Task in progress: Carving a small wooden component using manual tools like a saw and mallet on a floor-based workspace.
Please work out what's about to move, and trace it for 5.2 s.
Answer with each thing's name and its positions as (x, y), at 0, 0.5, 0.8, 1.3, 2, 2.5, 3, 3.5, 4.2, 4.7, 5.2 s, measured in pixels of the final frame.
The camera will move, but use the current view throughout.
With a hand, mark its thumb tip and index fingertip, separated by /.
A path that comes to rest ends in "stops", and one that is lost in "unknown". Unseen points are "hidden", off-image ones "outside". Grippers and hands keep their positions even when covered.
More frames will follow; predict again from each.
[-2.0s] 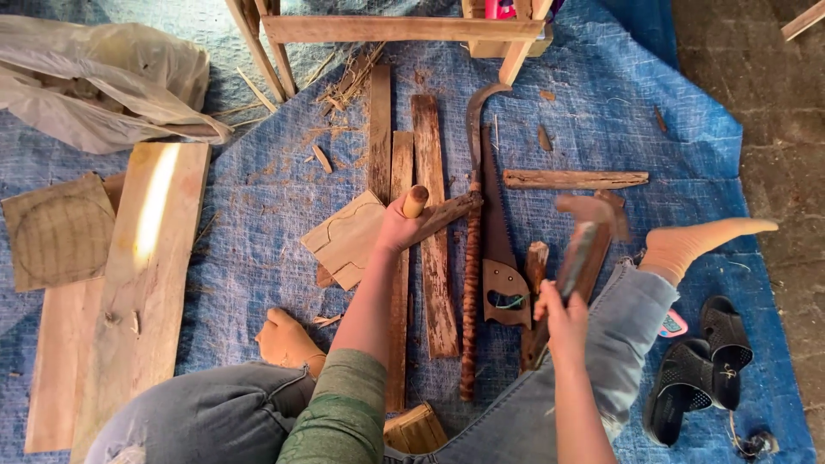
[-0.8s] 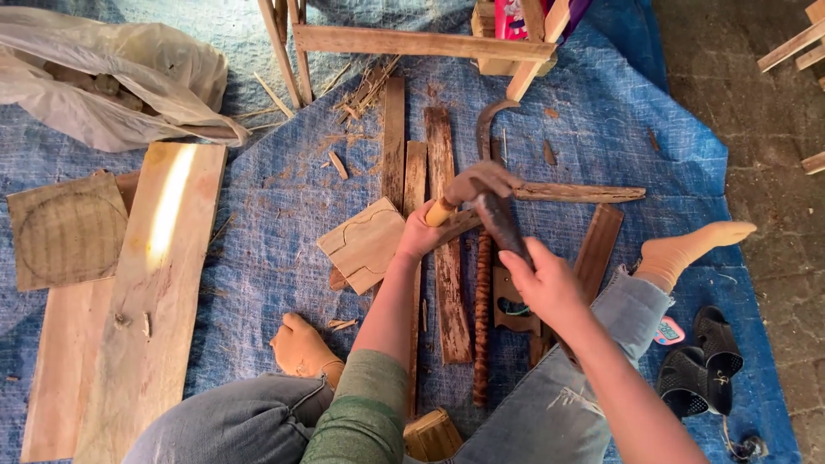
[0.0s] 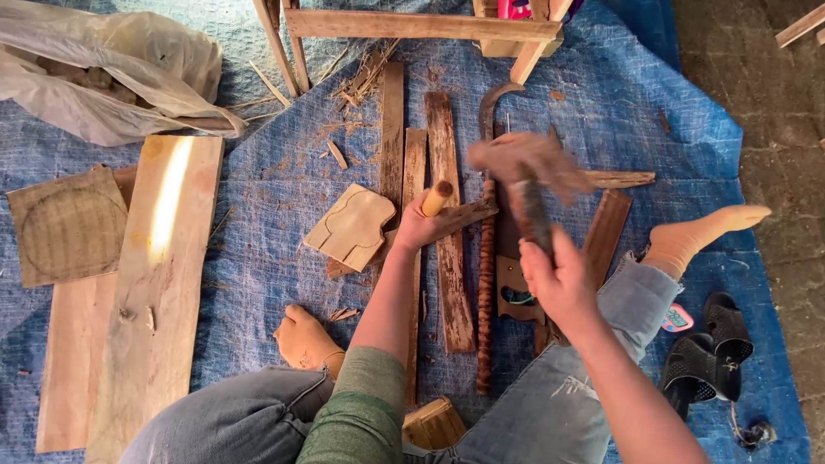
claw hammer: (530, 206) (567, 268) (570, 278) (570, 263) (556, 278) stops
wooden-handled chisel: (432, 204) (436, 215) (450, 291) stops
small wooden board with drawn outline: (351, 227) (351, 227) (351, 227) (371, 216) (479, 249) (497, 286) (493, 294) (467, 293) (460, 285) (477, 276) (431, 271)
weathered wooden stick: (432, 227) (432, 227) (432, 227) (432, 227) (432, 227) (432, 227) (432, 227) (432, 227) (401, 233) (398, 213) (353, 201)
left hand: (426, 183)/(465, 200) (443, 233)/(434, 223) (451, 229)/(443, 215) (366, 211)/(325, 207) (445, 202)/(432, 203) (455, 216)/(441, 220) (460, 230)/(448, 233) (443, 233)/(437, 232) (375, 256)/(364, 231) (385, 252)/(361, 234) (329, 216)/(304, 192)
right hand: (527, 242)/(521, 247) (560, 262)/(557, 269) (558, 279)/(575, 276) (532, 273)/(549, 256) (533, 257)/(540, 229) (519, 253)/(523, 237) (511, 255)/(512, 242) (491, 264)/(489, 258) (499, 287)/(495, 287) (517, 286)/(512, 287) (465, 280)/(464, 279)

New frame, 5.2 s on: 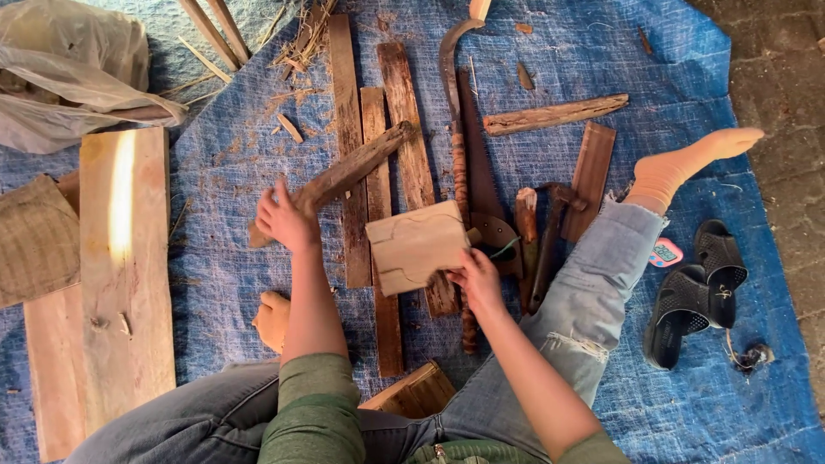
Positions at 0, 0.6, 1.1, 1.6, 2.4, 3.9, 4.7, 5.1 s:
wooden-handled chisel: (469, 238) (469, 238) (432, 251) (433, 216) (419, 216) (349, 177) (295, 158) (276, 151)
small wooden board with drawn outline: (419, 246) (354, 232) (354, 247) (352, 249) (353, 250) (357, 260) stops
left hand: (313, 200)/(282, 178) (370, 217)/(349, 184) (388, 246)/(359, 207) (388, 247)/(363, 209) (389, 246)/(363, 209) (388, 241)/(346, 221) (387, 241)/(343, 226) (384, 240)/(342, 230)
right hand: (462, 249)/(462, 248) (433, 250)/(432, 249) (447, 247)/(456, 252) (446, 222)/(450, 220) (452, 228)/(460, 221) (405, 213)/(415, 203) (387, 204)/(408, 219) (382, 203)/(407, 221)

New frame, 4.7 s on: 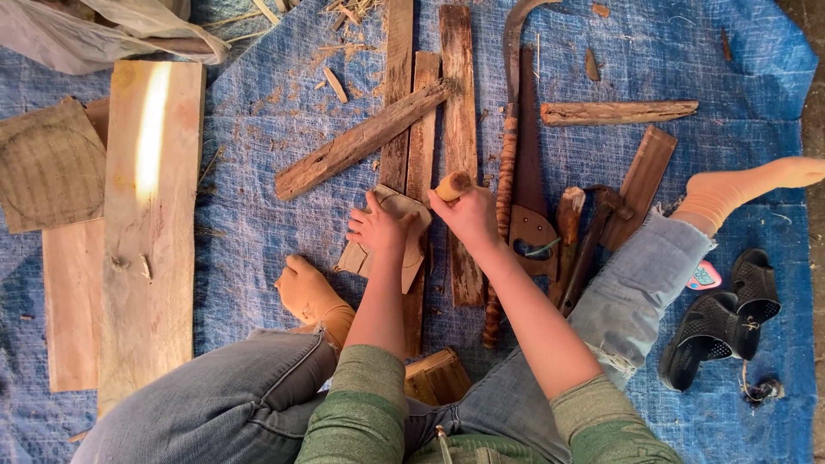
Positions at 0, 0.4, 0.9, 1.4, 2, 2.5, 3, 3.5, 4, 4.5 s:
claw hammer: (590, 240) (590, 240) (590, 240) (590, 240) (593, 244) (667, 251) (553, 284) (499, 241) (509, 239) (544, 243)
wooden-handled chisel: (450, 189) (447, 187) (440, 188) (437, 171) (435, 175) (440, 176) (437, 181) (432, 184) stops
left hand: (413, 217)/(370, 194) (411, 215)/(369, 197) (405, 212)/(362, 189) (470, 179)/(462, 171) (469, 177)/(450, 181) (470, 178)/(457, 181) (467, 181)/(452, 189) (476, 181)/(454, 191) (463, 182)/(448, 192) (463, 186)/(448, 197)
right hand: (432, 186)/(452, 206) (427, 184)/(451, 208) (422, 190)/(444, 207) (428, 193)/(444, 195) (577, 248)/(600, 248) (631, 259)/(639, 267) (542, 281)/(533, 282) (486, 236)/(487, 242) (496, 242)/(491, 242) (534, 255)/(514, 243)

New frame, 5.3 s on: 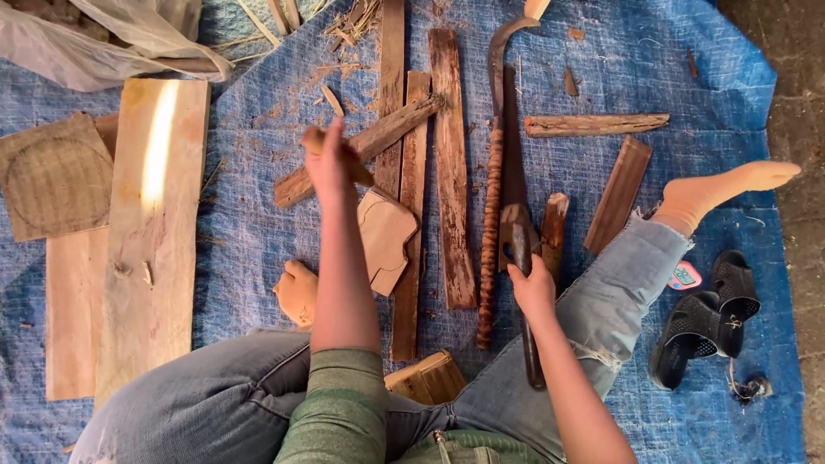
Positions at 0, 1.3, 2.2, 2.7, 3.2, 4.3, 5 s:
wooden-handled chisel: (343, 161) (335, 169) (372, 169) (372, 166) (379, 162) (418, 161) (431, 162)
small wooden board with drawn outline: (384, 240) (391, 237) (412, 246) (414, 247) stops
left hand: (337, 117)/(335, 141) (311, 131)/(320, 151) (376, 138)/(374, 159) (382, 137)/(377, 160) (399, 137)/(388, 154) (447, 156)/(430, 165) (457, 155)/(440, 167)
right hand: (511, 264)/(533, 256) (418, 253)/(426, 257) (427, 270)/(453, 241) (429, 270)/(455, 245) (429, 271)/(455, 246) (428, 270)/(455, 243) (512, 280)/(516, 278)

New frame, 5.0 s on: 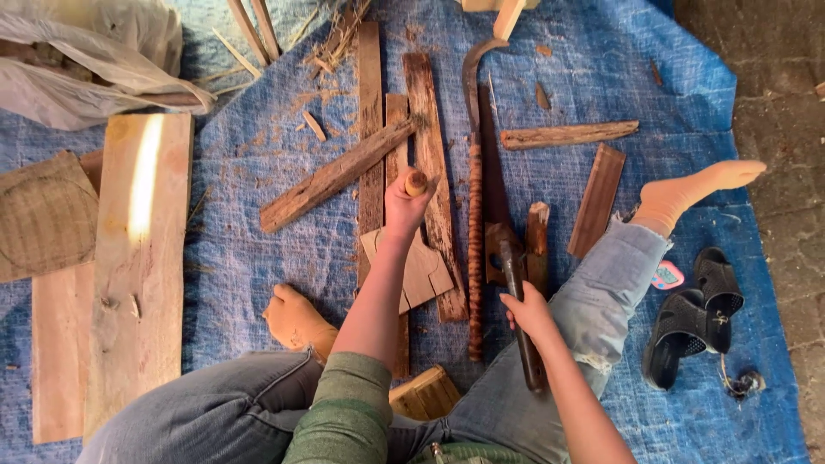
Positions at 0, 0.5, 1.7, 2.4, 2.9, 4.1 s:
claw hammer: (517, 294) (513, 210) (591, 206) (581, 221) stops
wooden-handled chisel: (414, 186) (418, 188) (394, 178) (395, 181) (415, 181) (420, 185)
thick branch mallet: (536, 251) (536, 251) (536, 251) (534, 255) (544, 243) (663, 111)
left hand: (438, 178)/(423, 190) (438, 185)/(429, 189) (420, 171)/(408, 183) (419, 173)/(407, 187) (440, 178)/(427, 184) (442, 185)/(431, 185)
right hand: (503, 295)/(506, 292) (506, 237)/(497, 236) (586, 217)/(595, 203) (529, 273)/(549, 269) (525, 273)/(535, 258) (520, 223)/(527, 213)

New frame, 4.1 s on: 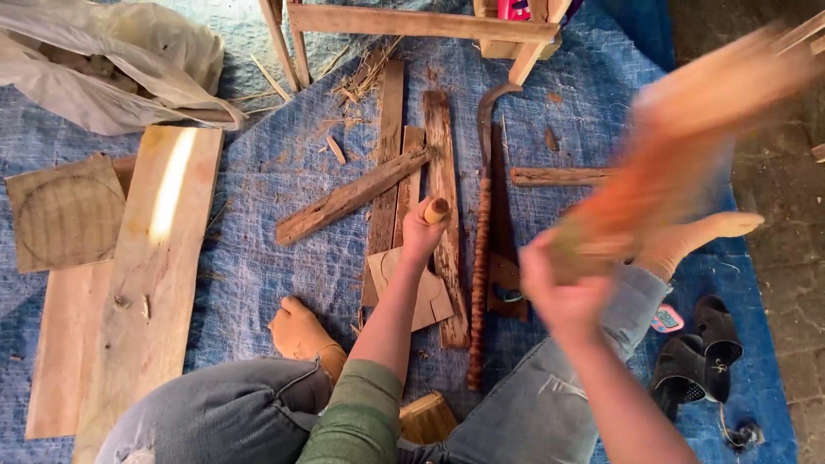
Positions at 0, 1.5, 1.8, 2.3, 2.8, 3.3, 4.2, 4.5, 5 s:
wooden-handled chisel: (433, 213) (387, 199) (386, 200) (384, 204) (406, 219) (415, 221) (355, 219) (347, 260) (363, 276)
small wooden board with drawn outline: (412, 286) (412, 286) (412, 286) (412, 286) (412, 286) (412, 286) (412, 286) (404, 306) (414, 297)
thick branch mallet: (670, 161) (496, 310) (486, 313) (486, 315) (500, 234) (463, 210) (500, 304) (458, 310) (473, 289)
left hand: (454, 215)/(444, 214) (410, 186)/(400, 200) (410, 186)/(401, 202) (405, 190)/(397, 206) (424, 212)/(413, 226) (429, 220)/(425, 218) (359, 193)/(358, 206) (328, 229)/(335, 243) (350, 243)/(351, 262)
right hand: (532, 253)/(540, 244) (477, 334)/(486, 332) (470, 336)/(478, 333) (469, 338)/(477, 334) (476, 292)/(498, 277) (464, 276)/(497, 259) (474, 318)/(482, 313) (441, 317)/(450, 307) (449, 300)/(464, 297)

